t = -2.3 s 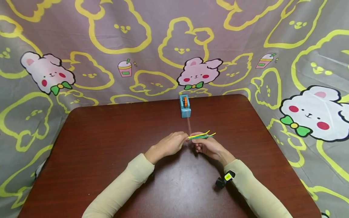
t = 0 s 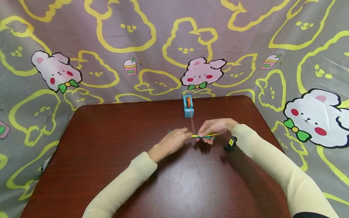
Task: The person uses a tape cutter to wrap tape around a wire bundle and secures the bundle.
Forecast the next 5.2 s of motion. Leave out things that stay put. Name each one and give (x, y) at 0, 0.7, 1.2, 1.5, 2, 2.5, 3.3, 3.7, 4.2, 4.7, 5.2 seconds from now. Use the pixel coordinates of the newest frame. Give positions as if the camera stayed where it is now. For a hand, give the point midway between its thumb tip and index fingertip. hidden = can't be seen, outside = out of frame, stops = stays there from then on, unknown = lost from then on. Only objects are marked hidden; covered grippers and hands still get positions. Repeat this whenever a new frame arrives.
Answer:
left hand: (190, 138) (190, 138) (184, 130) (184, 130) (187, 137) (187, 138) (184, 137) stops
right hand: (199, 139) (197, 138) (196, 139) (196, 137) (197, 136) (198, 136) (196, 129) (197, 126) (195, 135) stops

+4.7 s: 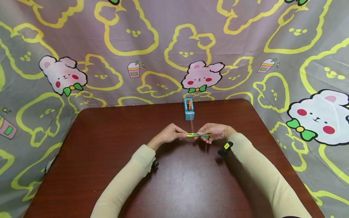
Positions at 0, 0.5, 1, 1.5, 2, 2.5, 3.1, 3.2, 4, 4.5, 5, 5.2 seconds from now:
left hand: (187, 136) (186, 136) (183, 131) (186, 130) (185, 133) (185, 133) (186, 130) (186, 130) (186, 130) (188, 129) (187, 129) (186, 125)
right hand: (197, 137) (196, 136) (197, 136) (195, 135) (195, 134) (195, 133) (197, 124) (199, 119) (195, 128) (196, 132) stops

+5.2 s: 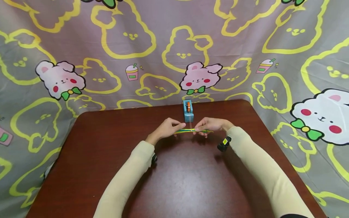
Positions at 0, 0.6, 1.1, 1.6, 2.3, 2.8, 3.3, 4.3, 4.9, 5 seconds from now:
left hand: (185, 127) (183, 127) (185, 131) (185, 131) (185, 129) (186, 129) (185, 129) (185, 130) (181, 120) (180, 120)
right hand: (195, 133) (194, 131) (194, 131) (194, 130) (195, 118) (197, 118) (196, 126) stops

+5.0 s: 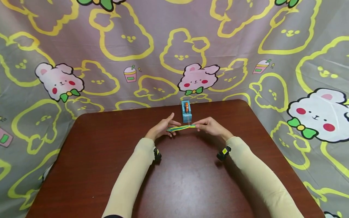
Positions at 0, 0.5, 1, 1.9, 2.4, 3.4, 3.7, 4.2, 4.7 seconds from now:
left hand: (178, 120) (181, 127) (182, 128) (181, 125) stops
right hand: (194, 126) (193, 126) (193, 127) (199, 113) (198, 119) (196, 123) (195, 123) stops

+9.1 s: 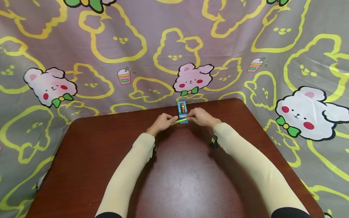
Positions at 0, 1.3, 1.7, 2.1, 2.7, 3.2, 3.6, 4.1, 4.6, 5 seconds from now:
left hand: (176, 121) (179, 121) (179, 120) (179, 120) (179, 120) (178, 114) (181, 115) stops

